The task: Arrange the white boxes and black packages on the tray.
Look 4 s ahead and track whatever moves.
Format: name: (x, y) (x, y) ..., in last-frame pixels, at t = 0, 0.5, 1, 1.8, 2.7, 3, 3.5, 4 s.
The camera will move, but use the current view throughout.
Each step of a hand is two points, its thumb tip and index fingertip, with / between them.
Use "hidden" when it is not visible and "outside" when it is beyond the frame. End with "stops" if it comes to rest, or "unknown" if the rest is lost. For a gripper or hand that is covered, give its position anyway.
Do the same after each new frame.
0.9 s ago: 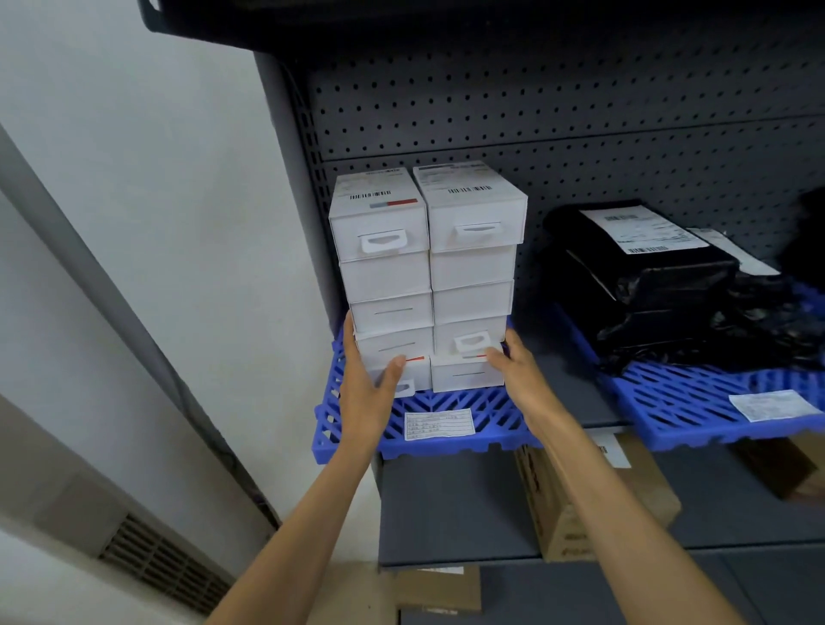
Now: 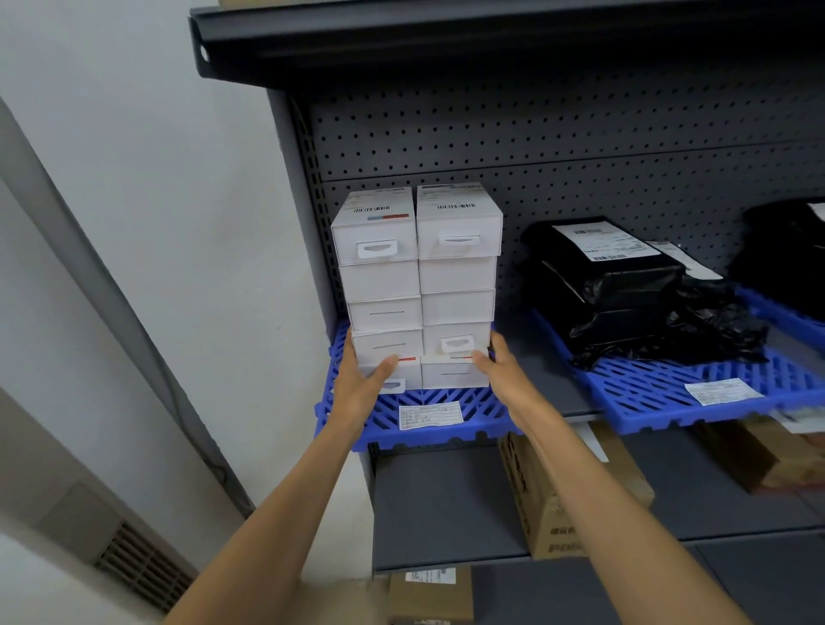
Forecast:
left hand: (396, 355)/(361, 330) (389, 362)/(356, 336) (396, 361)/(360, 338) (373, 322)/(358, 301) (391, 323)/(342, 279) (397, 295)/(341, 258) (387, 257)/(335, 213) (368, 245)/(350, 207)
right hand: (475, 350)/(480, 327) (469, 361)/(478, 345) (468, 359)/(475, 335) (489, 312)/(490, 279) (469, 305)/(487, 269) (453, 293)/(477, 252) (452, 246)/(490, 199) (465, 280)/(481, 244)

